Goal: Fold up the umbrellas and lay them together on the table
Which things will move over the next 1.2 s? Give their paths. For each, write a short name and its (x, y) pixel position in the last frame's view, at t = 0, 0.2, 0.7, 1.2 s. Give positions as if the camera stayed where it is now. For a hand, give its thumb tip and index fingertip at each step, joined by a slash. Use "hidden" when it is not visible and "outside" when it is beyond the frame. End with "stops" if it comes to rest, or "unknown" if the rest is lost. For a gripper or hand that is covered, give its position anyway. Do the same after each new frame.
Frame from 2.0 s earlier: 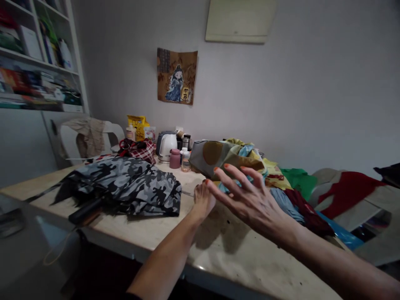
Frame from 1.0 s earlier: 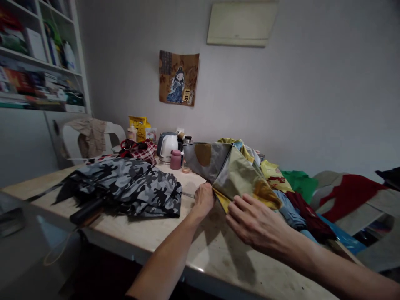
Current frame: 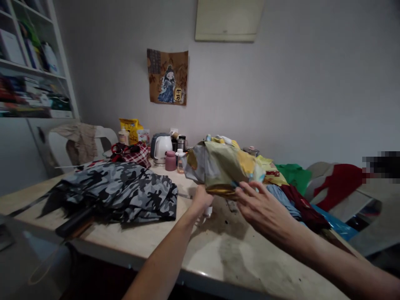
yellow and blue patterned folding umbrella: (222, 167) (212, 164) (208, 165) (214, 167)
right hand: (243, 203)/(239, 204) (261, 192)/(263, 200) (258, 174)/(259, 168) (262, 174)/(263, 183)

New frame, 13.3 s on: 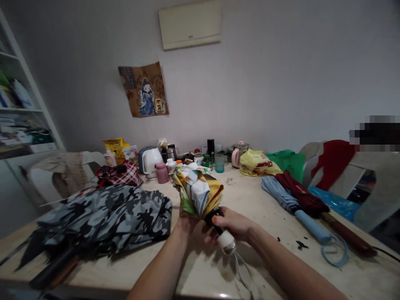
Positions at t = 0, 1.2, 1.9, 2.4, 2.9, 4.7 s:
yellow and blue patterned folding umbrella: (199, 194) (214, 202) (215, 204) (215, 209) (220, 214) (201, 191)
left hand: (186, 190)/(205, 186) (223, 202)/(219, 192) (220, 202)/(218, 199) (203, 201)/(220, 211) unknown
right hand: (211, 220)/(209, 217) (226, 190)/(230, 175) (236, 185)/(245, 192) unknown

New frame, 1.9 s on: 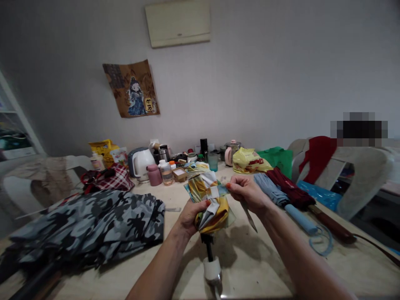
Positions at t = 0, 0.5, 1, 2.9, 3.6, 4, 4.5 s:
yellow and blue patterned folding umbrella: (207, 204) (208, 209) (213, 214) (193, 192) (190, 190) (194, 201) (215, 216)
left hand: (212, 203)/(211, 199) (194, 202)/(213, 211) unknown

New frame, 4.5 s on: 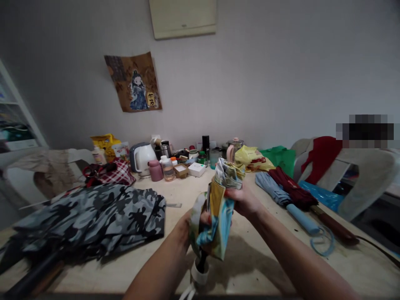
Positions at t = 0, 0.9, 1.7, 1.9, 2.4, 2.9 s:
yellow and blue patterned folding umbrella: (217, 212) (216, 215) (212, 199) (215, 204) (214, 195) (206, 193)
right hand: (222, 190)/(218, 179) (212, 163)/(210, 164) (201, 178)/(221, 148) (208, 183)/(214, 148) (209, 172)/(223, 150) (213, 178)/(215, 169)

